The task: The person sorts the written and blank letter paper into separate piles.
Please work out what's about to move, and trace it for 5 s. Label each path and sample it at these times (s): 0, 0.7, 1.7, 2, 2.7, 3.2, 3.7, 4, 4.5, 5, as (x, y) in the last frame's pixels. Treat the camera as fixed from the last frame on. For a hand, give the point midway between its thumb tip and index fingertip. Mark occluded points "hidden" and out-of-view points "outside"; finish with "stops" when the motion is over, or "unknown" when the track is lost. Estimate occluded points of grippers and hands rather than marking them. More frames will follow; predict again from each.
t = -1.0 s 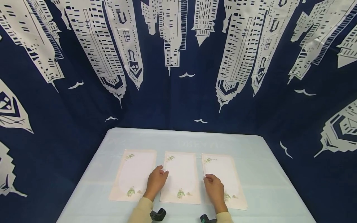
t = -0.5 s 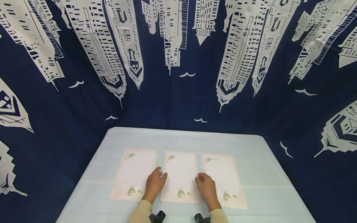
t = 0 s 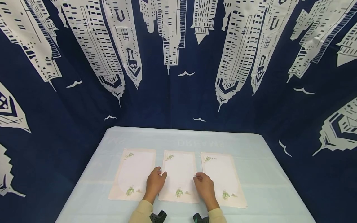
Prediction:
blank floral letter paper: (180, 175) (179, 175) (157, 175) (150, 174) (137, 172) stops
left hand: (167, 170) (166, 170) (143, 171) (135, 171) (123, 169) (119, 170) (118, 170) (124, 171) (138, 170) (156, 170)
right hand: (199, 176) (200, 175) (179, 172) (172, 172) (158, 172) (155, 174) (154, 175) (158, 174) (181, 173) (197, 174)

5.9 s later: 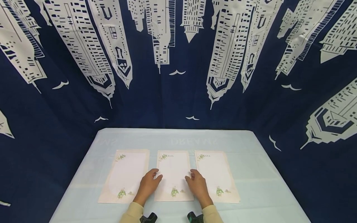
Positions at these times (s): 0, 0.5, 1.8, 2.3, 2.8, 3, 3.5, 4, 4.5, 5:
written floral letter paper: (173, 175) (173, 174) (195, 172) (206, 172) (212, 173) stops
left hand: (164, 173) (163, 173) (182, 169) (193, 169) (199, 170) (200, 171) (201, 173) (195, 170) (172, 167) (159, 167)
right hand: (192, 174) (194, 173) (217, 172) (227, 172) (234, 174) (235, 174) (234, 175) (229, 172) (203, 169) (195, 171)

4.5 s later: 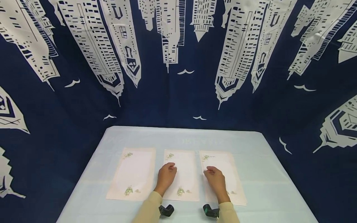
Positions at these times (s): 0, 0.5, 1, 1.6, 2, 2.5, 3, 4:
blank floral letter paper: (180, 174) (180, 174) (180, 174) (184, 175) (185, 173) (184, 173) (172, 174) (143, 173)
left hand: (179, 166) (165, 166) (167, 166) (168, 166) (168, 166) (166, 169) (156, 167) (123, 166)
right hand: (210, 170) (202, 172) (200, 172) (203, 171) (202, 171) (201, 170) (190, 168) (159, 170)

